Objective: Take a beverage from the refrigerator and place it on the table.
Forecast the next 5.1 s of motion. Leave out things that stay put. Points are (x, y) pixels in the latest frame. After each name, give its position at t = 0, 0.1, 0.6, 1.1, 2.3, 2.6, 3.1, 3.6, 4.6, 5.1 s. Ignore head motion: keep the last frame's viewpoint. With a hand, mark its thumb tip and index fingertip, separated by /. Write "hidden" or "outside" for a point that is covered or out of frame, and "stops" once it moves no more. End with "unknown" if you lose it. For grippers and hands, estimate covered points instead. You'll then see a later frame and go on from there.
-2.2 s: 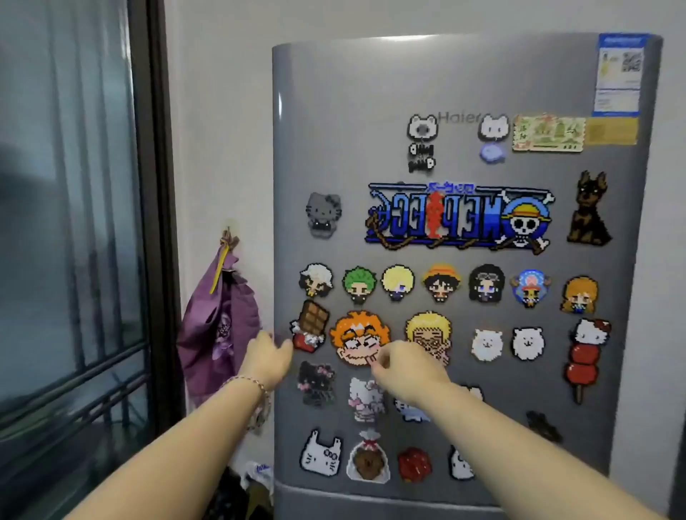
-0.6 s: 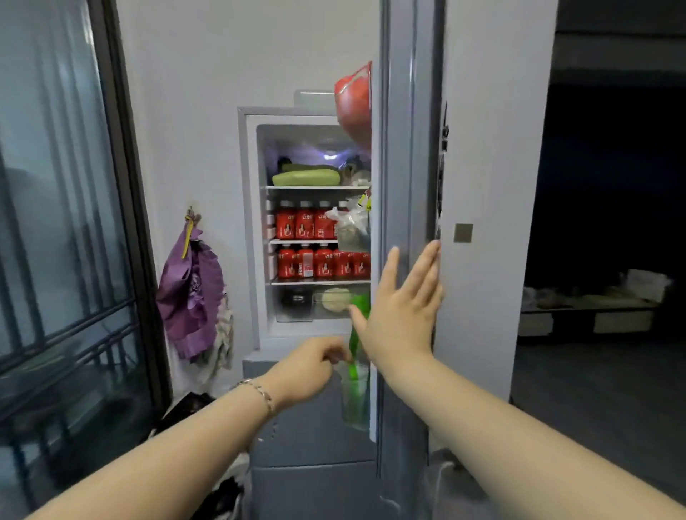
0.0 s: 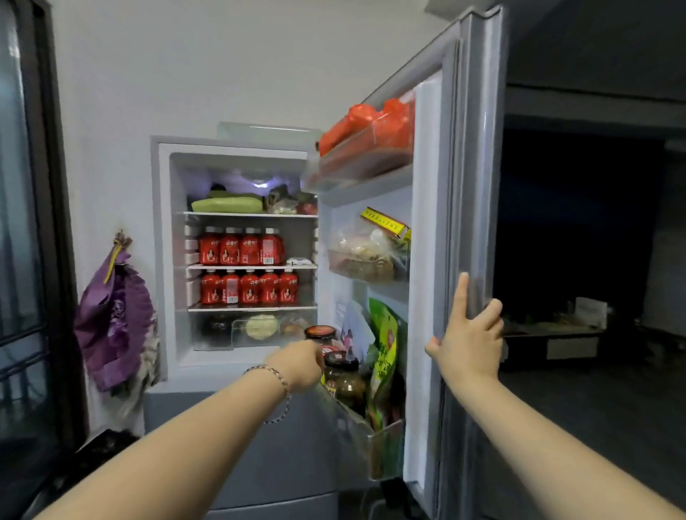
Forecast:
grey refrigerator door with magnets: (402, 268) (416, 267) (420, 260) (420, 260) (420, 260) (420, 260) (420, 260) (420, 260) hidden hidden
red juice bottle with white cap: (230, 248) (230, 248) (230, 248) (230, 248) (233, 244) (236, 245) (234, 242) (227, 241) outside hidden
red juice bottle with white cap: (251, 248) (251, 248) (251, 248) (251, 248) (254, 247) (252, 249) (249, 247) (243, 252) outside hidden
red juice bottle with white cap: (272, 248) (272, 248) (272, 248) (272, 248) (272, 246) (271, 247) (270, 246) (267, 243) outside hidden
left hand: (308, 364)/(320, 368) (334, 361)/(341, 366) (360, 337)/(362, 344) (256, 312)/(258, 318) (265, 242)/(244, 235) (257, 245)/(253, 241) (258, 246)/(253, 240) (253, 263)/(244, 243) outside unknown
right hand: (427, 337)/(471, 274) (455, 333)/(498, 271) (435, 312)/(427, 298) (302, 301)/(299, 303) (264, 241)/(265, 234) (263, 243)/(262, 235) (261, 241)/(264, 232) (260, 261)/(259, 244) outside unknown

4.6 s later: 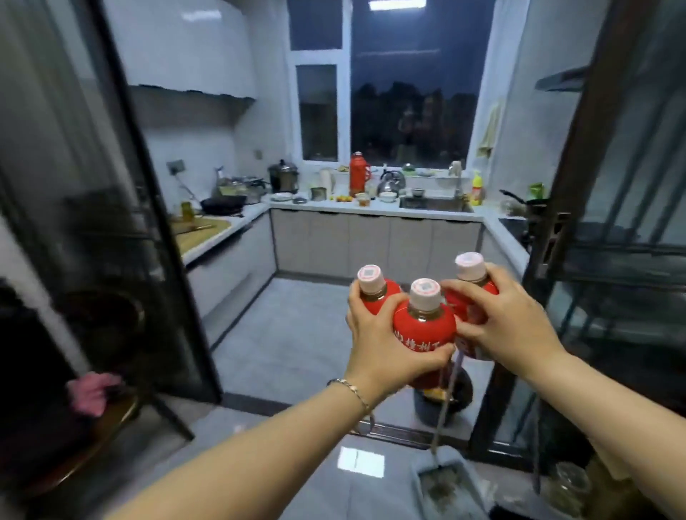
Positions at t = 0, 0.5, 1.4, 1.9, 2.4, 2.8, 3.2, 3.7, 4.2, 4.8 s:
red juice bottle with white cap: (378, 303) outside outside outside outside outside outside outside outside outside
red juice bottle with white cap: (424, 332) outside outside outside outside outside outside stops
red juice bottle with white cap: (473, 306) outside outside outside outside outside outside outside outside outside
left hand: (454, 353)/(423, 304) outside outside outside outside outside outside outside outside outside
right hand: (446, 324)/(443, 282) outside outside outside outside outside outside outside outside outside

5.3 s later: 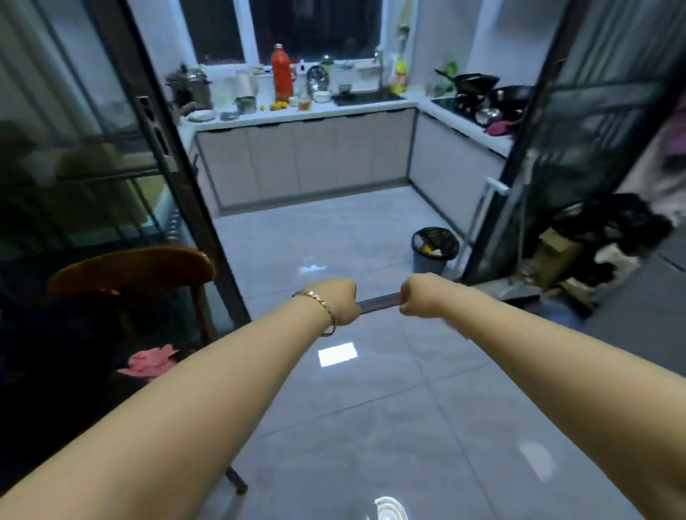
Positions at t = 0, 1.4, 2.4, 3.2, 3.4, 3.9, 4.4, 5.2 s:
left hand: (354, 304)/(347, 305) outside outside outside outside outside outside outside
right hand: (399, 307)/(403, 307) outside outside outside outside outside outside outside

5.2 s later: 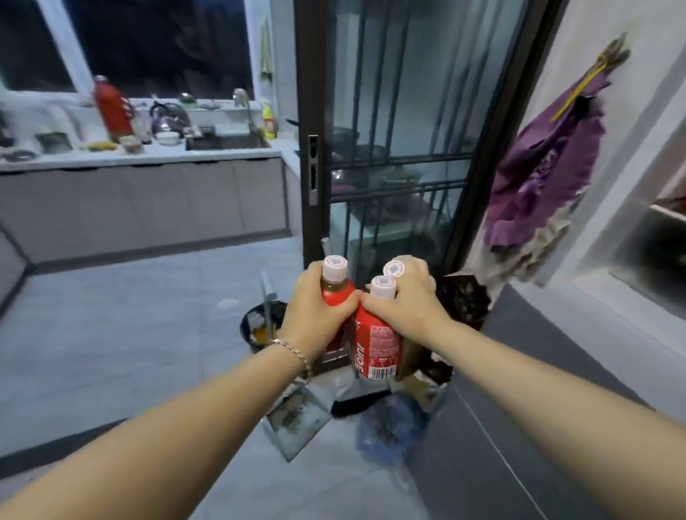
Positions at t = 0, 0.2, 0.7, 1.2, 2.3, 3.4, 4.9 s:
red juice bottle with white cap: (336, 302) (223, 352) outside hidden hidden hidden hidden
red juice bottle with white cap: (378, 330) (276, 376) outside hidden hidden hidden hidden
red juice bottle with white cap: (397, 298) (285, 337) outside hidden hidden hidden hidden
left hand: (362, 294)/(343, 276) (252, 336)/(225, 328) outside unknown
right hand: (357, 294)/(383, 276) (246, 341)/(273, 320) outside unknown

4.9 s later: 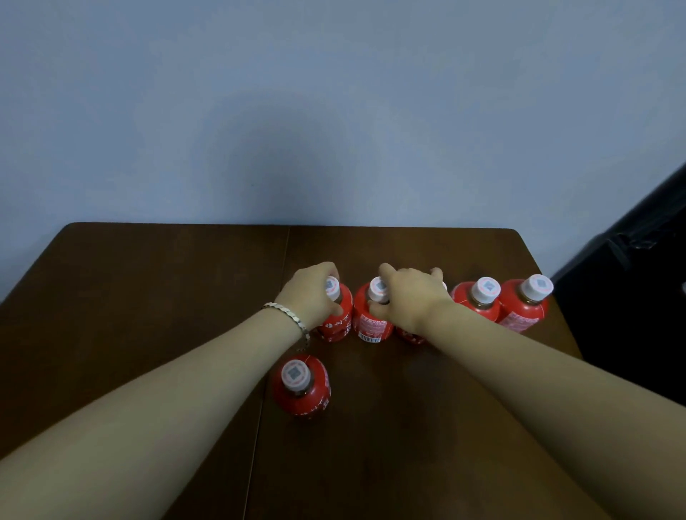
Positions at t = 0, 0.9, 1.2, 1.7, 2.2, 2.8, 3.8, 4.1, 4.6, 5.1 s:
red juice bottle with white cap: (301, 386) (331, 374) (338, 366) (337, 415) outside hidden hidden hidden hidden hidden
left hand: (343, 309)/(339, 284) (350, 359)/(317, 326) (357, 347)/(329, 312) (373, 364)/(357, 329) outside unknown
right hand: (370, 299)/(381, 283) (406, 388)/(404, 346) (419, 396)/(418, 355) (464, 431)/(456, 404) outside unknown

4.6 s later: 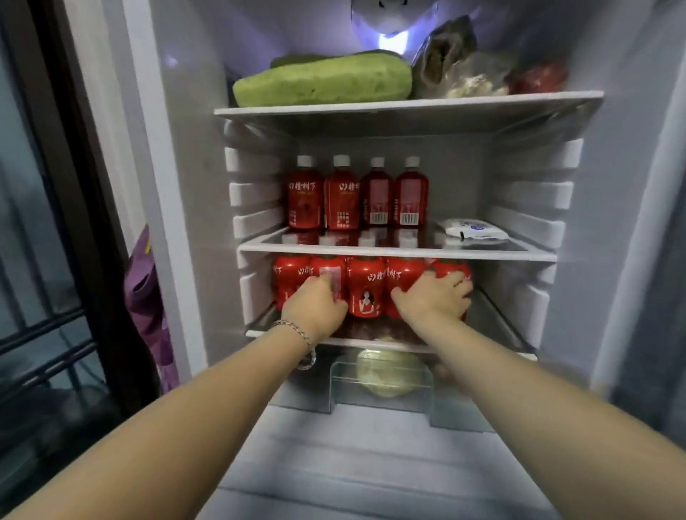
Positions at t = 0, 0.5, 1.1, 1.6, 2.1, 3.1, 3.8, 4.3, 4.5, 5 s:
red juice bottle with white cap: (405, 281) (406, 285) (400, 304) (402, 304) (401, 300) (330, 320) (287, 328) (267, 360) (253, 365) (244, 355)
red juice bottle with white cap: (451, 283) (453, 286) (441, 303) (477, 299) (466, 311) (377, 308) (360, 308) (328, 334) (325, 341) (310, 321)
left hand: (342, 297)/(337, 284) (372, 287)/(363, 276) (416, 259)/(411, 273) (414, 260)/(409, 275) (409, 255)/(403, 276) (348, 275)/(335, 276) (330, 297)/(302, 290) (322, 321)/(319, 303) (326, 308)/(305, 310) (319, 288)/(286, 290)
right hand: (393, 286)/(431, 278) (383, 288)/(427, 259) (398, 303)/(421, 277) (463, 273)/(494, 270) (467, 281)/(488, 287) (347, 309)/(383, 255) (336, 320)/(356, 257) (312, 357)/(332, 261) (296, 344)/(330, 268) (345, 270)/(368, 265)

